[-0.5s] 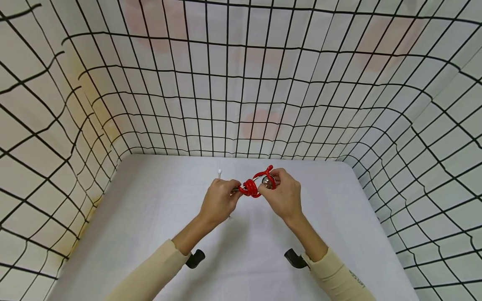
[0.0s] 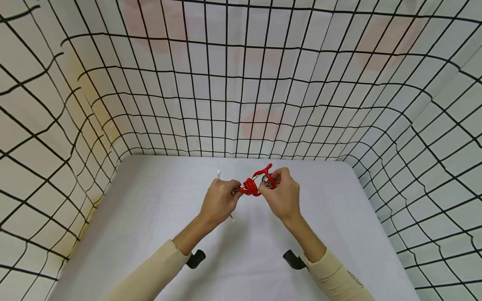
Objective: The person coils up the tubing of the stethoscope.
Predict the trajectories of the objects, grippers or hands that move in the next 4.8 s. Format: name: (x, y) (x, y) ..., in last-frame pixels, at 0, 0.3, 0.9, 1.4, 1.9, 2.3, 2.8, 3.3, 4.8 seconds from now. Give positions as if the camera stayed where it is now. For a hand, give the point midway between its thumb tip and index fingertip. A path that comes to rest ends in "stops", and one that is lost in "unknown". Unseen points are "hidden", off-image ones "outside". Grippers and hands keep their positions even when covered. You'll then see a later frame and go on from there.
stethoscope with red tubing: (249, 186) (249, 186) (250, 187) (250, 185) (249, 186) (248, 187) (245, 188) (246, 188) (244, 200)
left hand: (246, 188) (246, 189) (247, 190) (248, 189) (246, 188) (243, 189) (240, 188) (237, 187) (228, 194)
right hand: (270, 179) (270, 180) (268, 182) (270, 179) (269, 177) (267, 180) (266, 183) (266, 185) (261, 198)

